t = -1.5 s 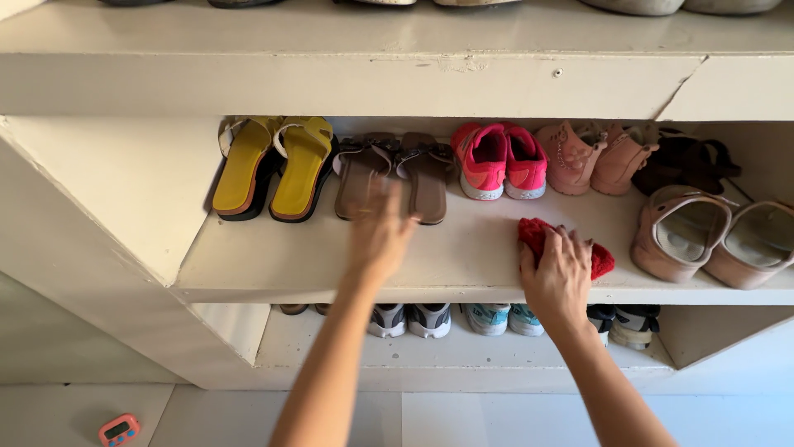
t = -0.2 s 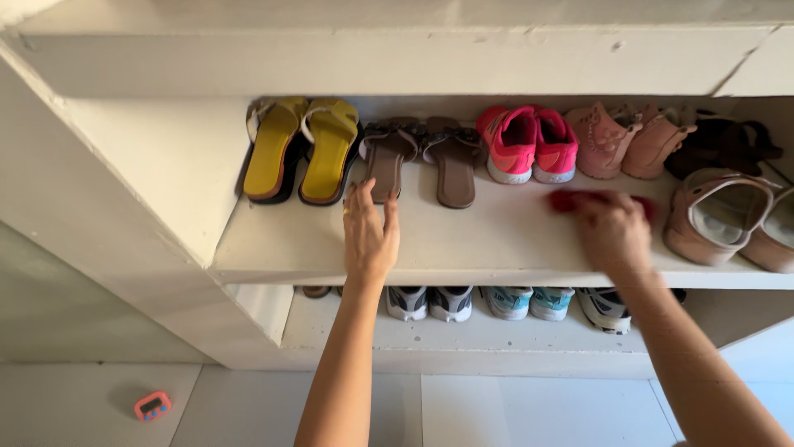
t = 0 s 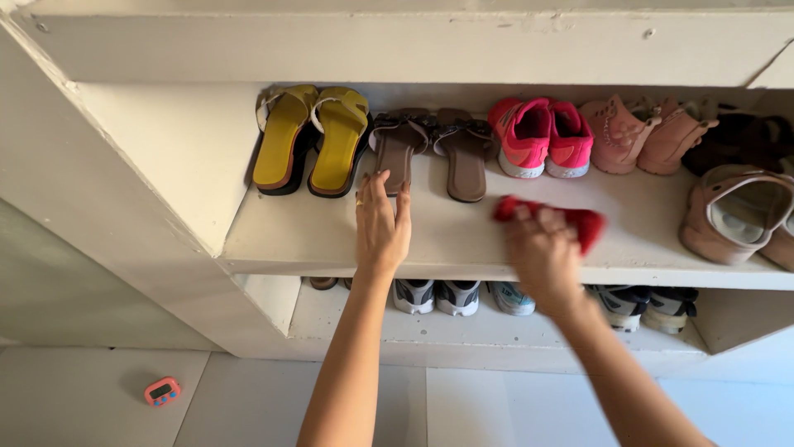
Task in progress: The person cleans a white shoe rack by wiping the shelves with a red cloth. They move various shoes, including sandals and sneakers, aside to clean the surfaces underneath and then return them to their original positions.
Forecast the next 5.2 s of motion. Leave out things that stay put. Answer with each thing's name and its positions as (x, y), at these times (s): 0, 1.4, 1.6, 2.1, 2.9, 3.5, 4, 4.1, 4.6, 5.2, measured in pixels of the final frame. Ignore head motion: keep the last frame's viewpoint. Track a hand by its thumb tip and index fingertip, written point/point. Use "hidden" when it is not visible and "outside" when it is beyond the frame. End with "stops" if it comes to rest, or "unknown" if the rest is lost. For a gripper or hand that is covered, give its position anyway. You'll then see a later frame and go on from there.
red cloth: (550, 221) (635, 234) (631, 232) (630, 216) (551, 306) (513, 350) (510, 402) (500, 410) (533, 345) (608, 196)
pair of bright pink sneakers: (542, 137) (558, 132) (601, 137) outside (507, 339) (500, 348) (491, 380) (482, 390) (483, 355) (483, 355)
left hand: (405, 187)/(383, 170) (572, 171)/(568, 134) (607, 173)/(607, 134) (685, 432)/(681, 410) (505, 385)/(507, 381) (486, 395)/(500, 371) (476, 418)/(494, 387) (467, 416)/(484, 389) (484, 378)/(493, 355) (558, 193)/(570, 179)
right hand: (523, 244)/(521, 231) (618, 246)/(615, 226) (615, 245)/(611, 224) (652, 210)/(641, 201) (521, 328)/(524, 311) (508, 362)/(508, 335) (502, 382)/(502, 370) (494, 389)/(492, 376) (479, 395)/(479, 391) (648, 184)/(634, 159)

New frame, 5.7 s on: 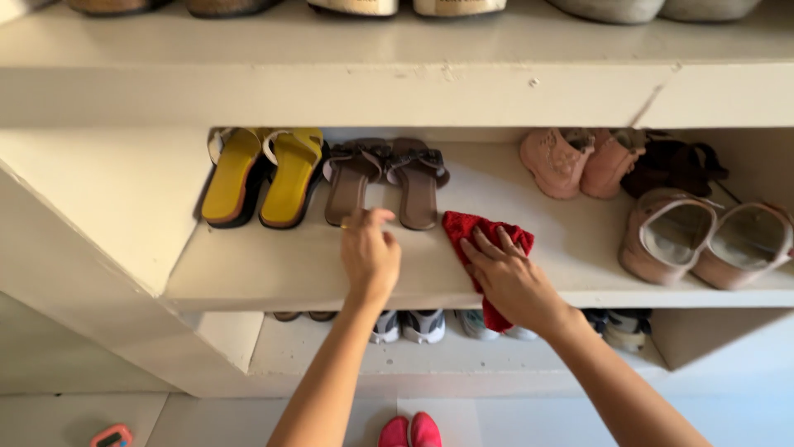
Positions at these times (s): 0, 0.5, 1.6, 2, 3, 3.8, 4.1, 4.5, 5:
red cloth: (489, 255) (484, 174) (494, 182) (506, 187) (514, 178) (486, 254) (588, 254) (462, 269) (563, 235)
left hand: (384, 232)/(389, 215) (425, 229)/(430, 216) (427, 232)/(430, 221) (429, 228)/(433, 218) (434, 225)/(438, 211) (430, 225)/(436, 213) (417, 221)/(413, 199) (417, 217)/(403, 198) (567, 244)/(559, 195)
right hand: (481, 274)/(468, 249) (463, 167)/(462, 145) (472, 190)/(473, 174) (484, 189)/(481, 169) (483, 182)/(493, 163) (471, 276)/(470, 251) (558, 243)/(561, 221) (450, 269)/(440, 251) (709, 221)/(745, 196)

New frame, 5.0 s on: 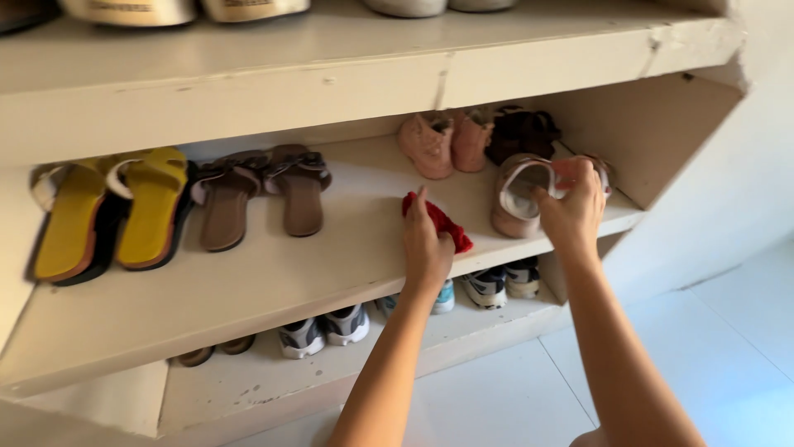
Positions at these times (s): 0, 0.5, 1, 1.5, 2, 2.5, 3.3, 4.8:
red cloth: (439, 223) (440, 226) (440, 226) (440, 226) (440, 226) (440, 226) (576, 196) (399, 261)
pair of beige-pink strap sandals: (546, 194) (546, 197) (567, 222) (500, 361) (450, 381) (437, 412) stops
left hand: (437, 232)/(422, 189) (516, 198)/(508, 189) (522, 194)/(515, 190) (457, 340)/(454, 320) (415, 384)/(402, 347) (430, 378)/(414, 340) (333, 235)/(297, 215) (340, 232)/(297, 217)
right hand: (536, 193)/(554, 168) (565, 180)/(567, 166) (576, 200)/(578, 177) (496, 336)/(497, 320) (464, 381)/(462, 369) (445, 370)/(433, 347) (543, 194)/(543, 182) (396, 283)/(387, 264)

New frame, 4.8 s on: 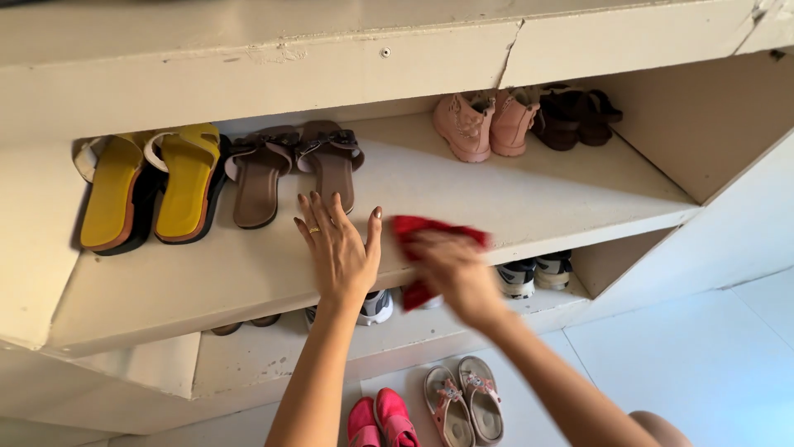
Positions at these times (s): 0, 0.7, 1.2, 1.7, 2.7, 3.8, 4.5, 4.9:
red cloth: (437, 248) (433, 230) (421, 254) (450, 143) (415, 230) (505, 203) (591, 206) (593, 203)
pair of small light pink boots: (485, 124) (485, 124) (485, 124) (485, 124) (485, 124) (485, 124) (485, 124) (515, 126)
left hand: (376, 214)/(331, 195) (372, 213)/(352, 197) (416, 252)/(409, 242) (349, 164)/(352, 169) (355, 212)/(345, 193) (384, 215)/(352, 188) (497, 152)/(491, 110) (542, 98)/(512, 60)
right hand: (432, 272)/(424, 251) (406, 256)/(402, 233) (448, 241)/(439, 221) (556, 122)/(546, 125) (403, 238)/(394, 219) (502, 212)/(502, 200) (553, 202)/(584, 177) (552, 204)/(584, 174)

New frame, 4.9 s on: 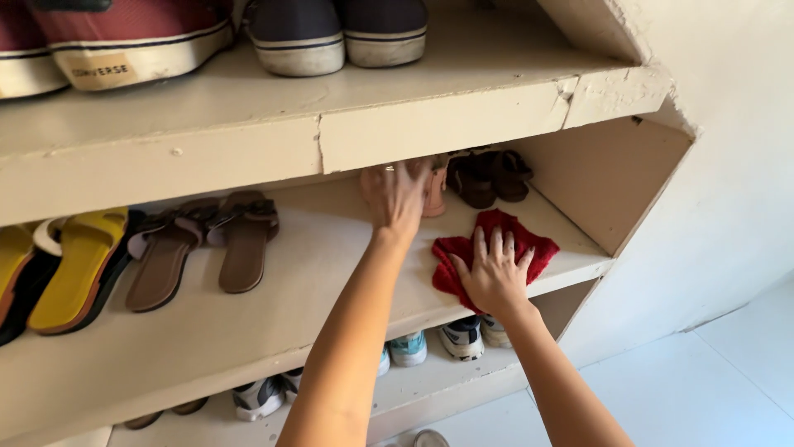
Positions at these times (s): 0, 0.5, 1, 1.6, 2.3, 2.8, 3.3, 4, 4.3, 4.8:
red cloth: (494, 255) (488, 249) (428, 258) (396, 241) (337, 227) (402, 228) (457, 267) (530, 238) (544, 242) (544, 240)
pair of small light pink boots: (409, 187) (407, 189) (207, 256) (182, 255) stops
left hand: (429, 162)/(394, 131) (428, 194)/(418, 162) (200, 292)/(180, 278) (270, 286)/(244, 254) (320, 272)/(277, 242) (331, 284)/(293, 244) (345, 302)/(294, 252) (495, 202)/(490, 171) (514, 194)/(517, 156) (535, 194)/(514, 168)
right hand: (454, 258)/(483, 227) (448, 251)/(479, 221) (382, 268)/(414, 231) (351, 248)/(407, 196) (318, 232)/(304, 212) (395, 257)/(373, 242) (462, 268)/(452, 253) (520, 236)/(519, 217) (532, 238)/(530, 217) (538, 236)/(537, 216)

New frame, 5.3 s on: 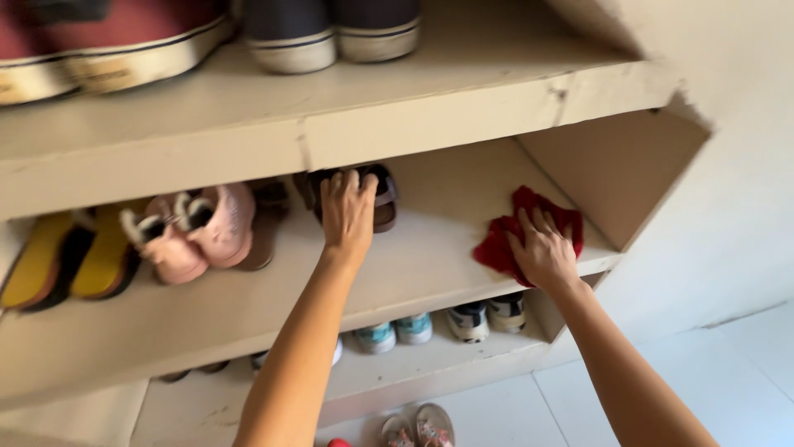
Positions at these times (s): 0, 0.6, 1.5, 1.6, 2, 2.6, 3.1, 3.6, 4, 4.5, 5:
red cloth: (527, 236) (512, 231) (462, 187) (435, 188) (507, 177) (466, 236) (563, 254) (521, 222) (422, 194) (510, 183) (374, 304)
pair of small dark brown sandals with bows: (349, 199) (318, 218) stops
left hand: (362, 198)/(366, 184) (381, 246)/(336, 207) (465, 247)/(433, 201) (458, 243)/(419, 200) (449, 244)/(413, 208) (449, 244)/(406, 213) (444, 243)/(400, 215) (406, 261)/(398, 243) (396, 263)/(380, 257) (393, 264)/(381, 257) (202, 283)/(228, 294)
right hand: (502, 236)/(522, 206) (471, 225)/(522, 194) (409, 185)/(415, 159) (402, 190)/(403, 162) (493, 169)/(498, 149) (442, 250)/(440, 230) (544, 255)/(540, 232) (520, 222)/(513, 206) (396, 200)/(396, 187) (504, 180)/(502, 164) (362, 320)/(350, 298)

